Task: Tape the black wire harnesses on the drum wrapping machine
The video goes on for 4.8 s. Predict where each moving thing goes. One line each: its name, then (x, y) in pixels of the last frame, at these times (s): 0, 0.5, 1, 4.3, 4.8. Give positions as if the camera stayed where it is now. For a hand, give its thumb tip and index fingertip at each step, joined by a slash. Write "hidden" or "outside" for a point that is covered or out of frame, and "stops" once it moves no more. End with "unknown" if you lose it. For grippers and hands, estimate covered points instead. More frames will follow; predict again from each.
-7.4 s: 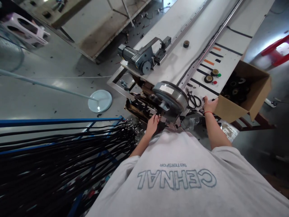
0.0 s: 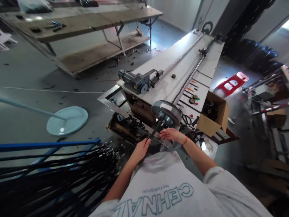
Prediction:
black wire harness: (156, 129) (146, 148) (144, 150) hidden hidden
right hand: (161, 131)/(160, 134) (143, 147)/(143, 150) (151, 136)/(152, 139) unknown

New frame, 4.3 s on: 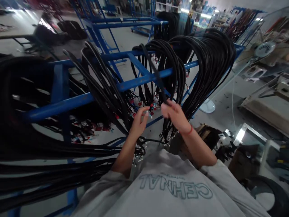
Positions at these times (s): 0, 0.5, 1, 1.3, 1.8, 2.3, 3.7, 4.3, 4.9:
black wire harness: (162, 87) (171, 113) (229, 152) outside outside (220, 168) (239, 179) (235, 177) (232, 180)
left hand: (147, 112)/(149, 108) (171, 110)/(176, 108) (239, 109)/(230, 116) outside outside/(270, 212) (219, 155)/(207, 150) (252, 185)/(243, 180) (247, 180)/(238, 177) (231, 180)/(224, 176)
right hand: (162, 105)/(162, 109) (174, 148)/(181, 154) unknown

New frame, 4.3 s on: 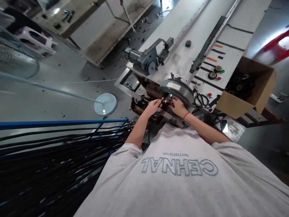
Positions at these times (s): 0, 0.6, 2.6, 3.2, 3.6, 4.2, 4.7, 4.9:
black wire harness: (164, 104) (167, 106) hidden (175, 86) (160, 116) (159, 120) (160, 117) (166, 107)
gray sliding clamp with long lever: (204, 51) (204, 51) (190, 71) (195, 67) (196, 63) stops
left hand: (163, 100)/(164, 103) (167, 107)/(167, 111) unknown
right hand: (169, 106)/(170, 105) (169, 106)/(166, 101) (186, 62)/(188, 69) (197, 66)/(192, 63) (215, 78)/(216, 74) (215, 78)/(218, 73) (193, 103)/(192, 97) (202, 92)/(206, 88)

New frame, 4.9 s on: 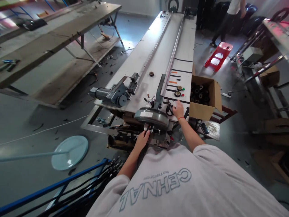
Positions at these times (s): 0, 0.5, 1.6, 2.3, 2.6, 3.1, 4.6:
black wire harness: (146, 131) (149, 132) (148, 138) (148, 141) (147, 138) (149, 133) (148, 139)
left hand: (149, 131)/(149, 136) (149, 132)/(150, 139) (145, 145)/(146, 153) (145, 145)/(151, 148) (144, 145)/(149, 152) (147, 133)/(151, 138) (150, 142)/(148, 150)
right hand: (174, 107)/(176, 102) (181, 106)/(191, 105) stops

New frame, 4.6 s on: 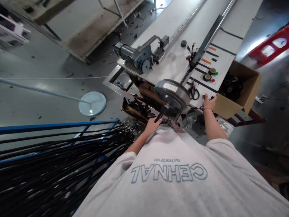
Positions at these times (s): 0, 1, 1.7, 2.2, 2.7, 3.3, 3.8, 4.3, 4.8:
black-handled scissors: (193, 91) (193, 91) (193, 91) (193, 91) (191, 101) (188, 117) (195, 109) (197, 94) (197, 94)
black wire harness: (160, 115) (157, 118) (159, 113) (162, 108) (163, 105) (182, 75) (183, 76) (186, 80) (188, 78)
left hand: (162, 119)/(158, 125) (157, 130)/(151, 133) (157, 121)/(155, 128) (161, 111)/(164, 116) (167, 107)/(164, 111) (157, 99)/(152, 105) (159, 106)/(156, 113) (164, 107)/(167, 105) (172, 108)/(172, 112)
right hand: (205, 95)/(216, 96) (205, 95)/(215, 96) (205, 95)/(215, 97) (191, 79)/(191, 77) (170, 78)/(171, 78) (187, 118)/(182, 120) (193, 108)/(189, 118) (185, 94)/(183, 100) (210, 74)/(211, 74)

